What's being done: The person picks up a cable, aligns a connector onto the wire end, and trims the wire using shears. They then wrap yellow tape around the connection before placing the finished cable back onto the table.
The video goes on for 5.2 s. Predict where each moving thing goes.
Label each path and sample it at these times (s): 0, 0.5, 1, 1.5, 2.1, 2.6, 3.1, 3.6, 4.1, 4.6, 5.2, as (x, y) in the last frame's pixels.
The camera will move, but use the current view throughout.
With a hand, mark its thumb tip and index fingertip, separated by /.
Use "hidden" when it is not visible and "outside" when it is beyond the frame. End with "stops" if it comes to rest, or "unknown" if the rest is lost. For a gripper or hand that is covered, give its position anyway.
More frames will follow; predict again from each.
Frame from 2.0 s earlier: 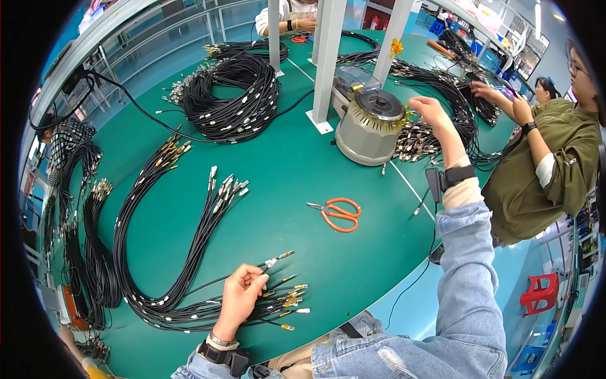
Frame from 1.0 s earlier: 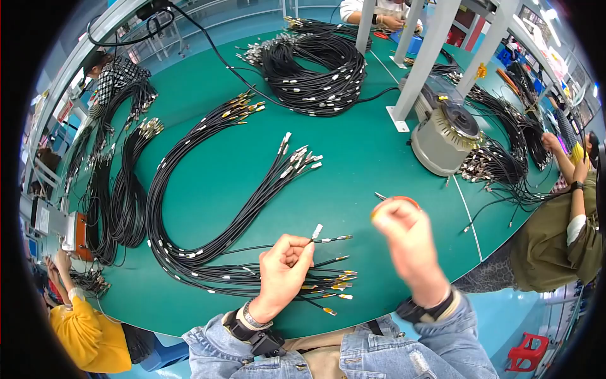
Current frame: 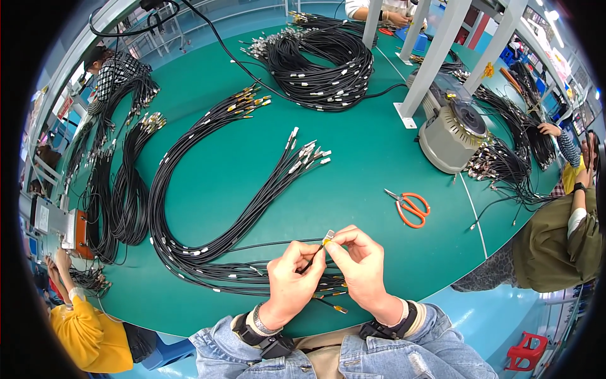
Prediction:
black cable with metal connector: (320, 249) (320, 249) (322, 250) (329, 240) (320, 248) (316, 246) (318, 245) (318, 246) stops
left hand: (320, 254)/(314, 254) (320, 255)/(314, 255) (321, 255)/(316, 254) (322, 253)/(323, 244) (318, 256)/(318, 239) (317, 249)/(315, 243) (316, 250)/(315, 247) (314, 249)/(317, 250) stops

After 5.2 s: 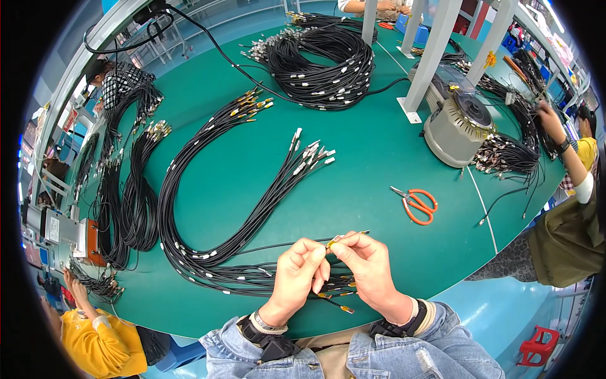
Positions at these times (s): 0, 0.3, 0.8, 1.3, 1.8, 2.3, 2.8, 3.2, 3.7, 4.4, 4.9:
black cable with metal connector: (328, 249) (327, 249) (326, 248) (328, 250) (332, 260) (337, 254) (341, 254) (344, 257) stops
piece of yellow tape: (330, 244) (331, 244) (330, 244) (332, 246) (335, 258) (339, 252) (343, 254) (346, 256) (354, 255) stops
left hand: (320, 248)/(325, 255) (321, 247)/(324, 253) (319, 248)/(325, 255) (319, 247)/(329, 259) (324, 256)/(333, 271) (329, 252)/(337, 265) (336, 253)/(343, 268) (341, 258)/(345, 269) (343, 240)/(342, 229) (301, 214)/(296, 204) (280, 212)/(271, 209)
right hand: (337, 249)/(335, 249) (338, 249)/(334, 250) (337, 248)/(334, 250) (334, 252)/(334, 252) (338, 257)/(331, 254) (350, 243)/(339, 240) (346, 247)/(341, 253) (348, 248)/(344, 255) (393, 228)/(391, 229) (372, 224)/(370, 219) (363, 216)/(361, 212)

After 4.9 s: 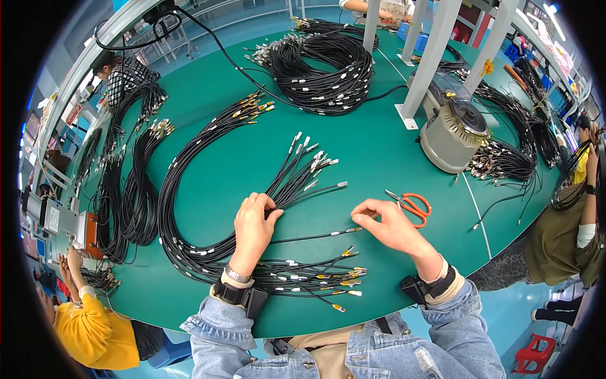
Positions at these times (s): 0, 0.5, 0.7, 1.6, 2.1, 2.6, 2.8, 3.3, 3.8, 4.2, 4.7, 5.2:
black cable with metal connector: (327, 189) (333, 216) (337, 235) (332, 245) (334, 242) (330, 233) (330, 235) (330, 238) (331, 239) (333, 239) (335, 240) (327, 240)
piece of yellow tape: hidden hidden hidden hidden (483, 127) (457, 139) (372, 218) (339, 240) (337, 239) stops
left hand: (277, 212)/(268, 208) (294, 227)/(289, 220) (332, 243)/(331, 231) (329, 249)/(328, 247) (332, 246)/(330, 242) (329, 239)/(328, 232) (328, 242)/(326, 232) (328, 244)/(325, 240) (329, 244)/(327, 241) (329, 245)/(328, 244) (331, 248)/(328, 245) (324, 246)/(321, 240)
right hand: (357, 218)/(356, 214) (353, 218)/(347, 215) (350, 235)/(342, 235) (488, 125)/(485, 128) (487, 123)/(489, 131) (461, 144)/(457, 144) (378, 220)/(375, 213) (342, 245)/(339, 239) (341, 244)/(337, 240) unknown

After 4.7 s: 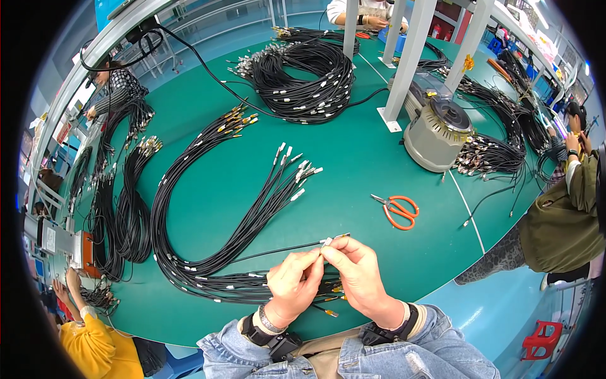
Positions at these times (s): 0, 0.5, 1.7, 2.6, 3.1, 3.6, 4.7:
black cable with metal connector: (323, 247) (315, 248) (319, 252) (321, 260) (320, 265) (330, 249) (332, 244)
piece of yellow tape: (323, 247) (321, 248) (323, 249) (324, 257) (322, 263) hidden hidden
left hand: (319, 256)/(316, 253) (313, 254)/(309, 248) (315, 255)/(313, 258) (311, 259)/(321, 269) (312, 260)/(321, 277) (321, 256)/(333, 269) (316, 254)/(326, 249)

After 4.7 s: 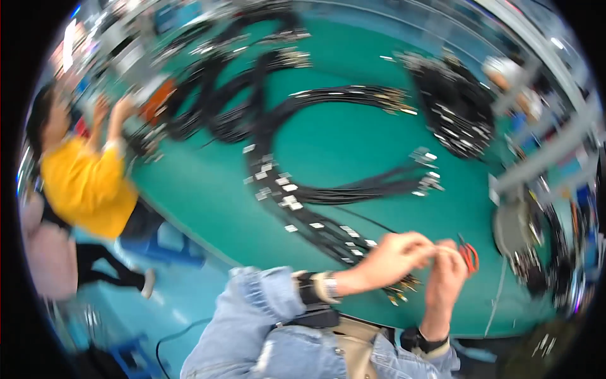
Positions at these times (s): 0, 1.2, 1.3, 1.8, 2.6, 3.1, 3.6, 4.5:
black cable with metal connector: (437, 249) (420, 253) (420, 254) (422, 259) (412, 264) stops
piece of yellow tape: hidden (426, 253) (425, 253) (430, 258) (421, 265) stops
left hand: (429, 248)/(430, 250) (424, 257)/(420, 255) (425, 257)/(422, 254) (407, 226)/(408, 219) (404, 237)/(400, 232) (397, 239)/(399, 230) (409, 246)/(411, 241) (410, 232)/(409, 227)
right hand: (437, 254)/(433, 251) (434, 255)/(428, 246) (434, 255)/(428, 246) (442, 259)/(436, 252) (435, 242)/(431, 238) (428, 241)/(423, 243) (482, 243)/(480, 239) (545, 236)/(543, 239)

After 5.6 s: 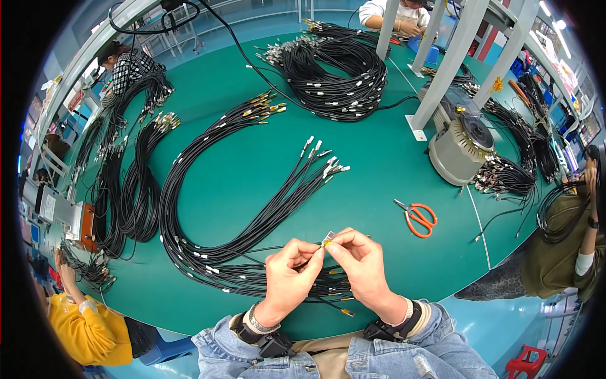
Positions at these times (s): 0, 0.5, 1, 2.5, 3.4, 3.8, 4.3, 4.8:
orange-handled shears: (417, 217) (414, 216) (412, 215) (363, 287) (387, 238) (402, 213) (408, 214) (408, 214)
black cable with metal connector: (321, 246) (324, 248) (331, 259) (324, 286) (329, 280) (331, 253) (322, 246) (321, 248)
piece of yellow tape: (328, 244) (398, 202) hidden (330, 252) hidden hidden (329, 255) (325, 248)
left hand: (320, 252)/(316, 254) (321, 254)/(317, 252) (328, 262)/(323, 259) (332, 293)/(312, 286) (331, 284)/(321, 277) (323, 262)/(330, 250) (319, 254)/(319, 245) (319, 257)/(318, 249)
right hand: (329, 248)/(328, 249) (397, 219)/(400, 204) (428, 225)/(423, 197) (365, 291)/(341, 250) (382, 249)/(376, 206) (405, 212)/(411, 186) (334, 259)/(333, 256) (328, 252)/(327, 252)

